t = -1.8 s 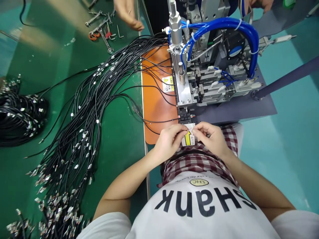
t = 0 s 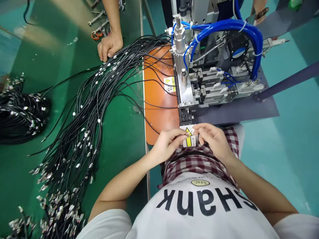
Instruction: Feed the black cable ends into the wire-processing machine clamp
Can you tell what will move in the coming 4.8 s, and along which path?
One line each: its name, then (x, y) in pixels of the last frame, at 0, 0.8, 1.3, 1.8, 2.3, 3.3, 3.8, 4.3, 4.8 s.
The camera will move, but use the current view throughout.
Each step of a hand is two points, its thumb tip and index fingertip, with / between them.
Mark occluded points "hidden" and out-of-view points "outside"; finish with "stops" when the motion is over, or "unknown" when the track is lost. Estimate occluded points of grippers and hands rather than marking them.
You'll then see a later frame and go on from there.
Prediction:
black cable: (123, 95) (127, 94) (128, 94) stops
left hand: (187, 138)/(189, 138) (187, 129)/(191, 134) (187, 129)/(189, 134) (186, 130)/(190, 131) (187, 125)/(186, 127) (188, 125)/(186, 124) (186, 123)/(184, 123) (187, 123)/(186, 125) (190, 126)/(188, 127)
right hand: (198, 131)/(194, 131) (191, 128)/(191, 130) (192, 131)/(191, 129) (191, 127)/(192, 129) (191, 129)/(190, 131) (189, 126)/(190, 130) (188, 125)/(189, 129) (189, 126)/(189, 130) (193, 123)/(193, 125)

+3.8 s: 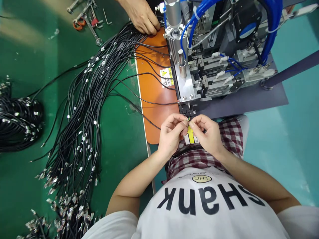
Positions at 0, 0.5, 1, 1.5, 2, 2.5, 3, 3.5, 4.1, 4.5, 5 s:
black cable: (120, 95) (120, 95) (120, 95) (120, 97) (121, 98) (122, 97) (122, 96) (123, 97) (122, 97) (123, 97) (130, 90)
left hand: (188, 122)/(185, 121) (190, 122)/(187, 123) (193, 125)/(191, 126) (195, 128)/(192, 127) (196, 130)/(193, 129) (196, 131)/(191, 128) (192, 126)/(190, 127) (192, 127)/(190, 129) (193, 127)/(190, 129) (194, 128)/(191, 128) (186, 125)/(188, 124)
right hand: (191, 124)/(192, 128) (191, 125)/(192, 128) (196, 122)/(195, 124) (197, 125)/(196, 127) (198, 124)/(197, 127) (194, 127)/(194, 127) (192, 129)/(192, 129) (194, 127)/(192, 125) (193, 127)/(192, 127) (193, 126)/(193, 127) (198, 118)/(200, 122)

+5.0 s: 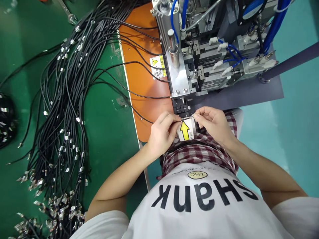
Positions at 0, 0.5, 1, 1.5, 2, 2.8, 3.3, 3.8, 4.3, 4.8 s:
black cable: (108, 84) (112, 74) (114, 74) (114, 73) (115, 72) (111, 71) (110, 71) stops
left hand: (180, 123)/(182, 122) (177, 110)/(183, 108) (177, 110)/(184, 107) (180, 111)/(185, 107) (180, 111)/(186, 107) (179, 111)/(186, 107) (178, 111)/(184, 109) (177, 110)/(182, 108) (167, 120)/(172, 109) (166, 122)/(170, 109)
right hand: (193, 116)/(195, 119) (190, 103)/(192, 107) (190, 103)/(192, 107) (190, 103)/(192, 108) (192, 104)/(193, 107) (192, 106)/(193, 109) (191, 103)/(190, 105) (191, 103)/(190, 107) (194, 102)/(193, 107) (190, 104)/(192, 108)

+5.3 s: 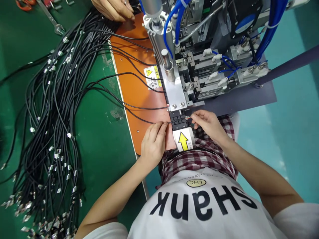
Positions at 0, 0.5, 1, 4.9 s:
black cable: (101, 90) (96, 94) (83, 93) hidden
left hand: (164, 135)/(168, 122) (164, 137)/(168, 123) (157, 127)/(160, 113) unknown
right hand: (191, 115)/(191, 119) (196, 119)/(195, 122) (203, 131)/(201, 131) (167, 203)/(172, 192)

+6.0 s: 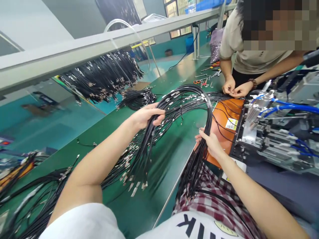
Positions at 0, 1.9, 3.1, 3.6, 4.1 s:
bundle of black cables: (205, 98) (222, 151) (203, 173) (211, 153) (216, 149)
left hand: (165, 114)/(160, 112) (203, 143)/(210, 143) (200, 169)/(201, 167) (209, 155)/(207, 151) (215, 150)/(217, 146)
right hand: (201, 130)/(201, 126) (256, 180)/(243, 189) (236, 211)/(232, 199) (232, 179)/(228, 170) (232, 160)/(232, 168)

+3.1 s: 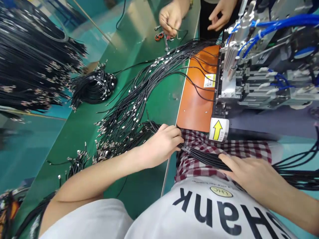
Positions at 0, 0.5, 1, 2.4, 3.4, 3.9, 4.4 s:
bundle of black cables: (186, 149) (191, 126) (197, 119) (191, 126) (197, 129) stops
left hand: (181, 147)/(183, 144) (189, 127)/(186, 124) (192, 120)/(195, 115) (185, 113)/(188, 113) (193, 126)/(200, 124) (194, 116)/(196, 117) (197, 129)/(194, 129)
right hand: (223, 171)/(220, 160) (215, 149)/(210, 137) (214, 124)/(215, 133) (212, 132)/(203, 135) (217, 131)/(208, 133) (218, 133)/(208, 135) (214, 133)/(207, 136)

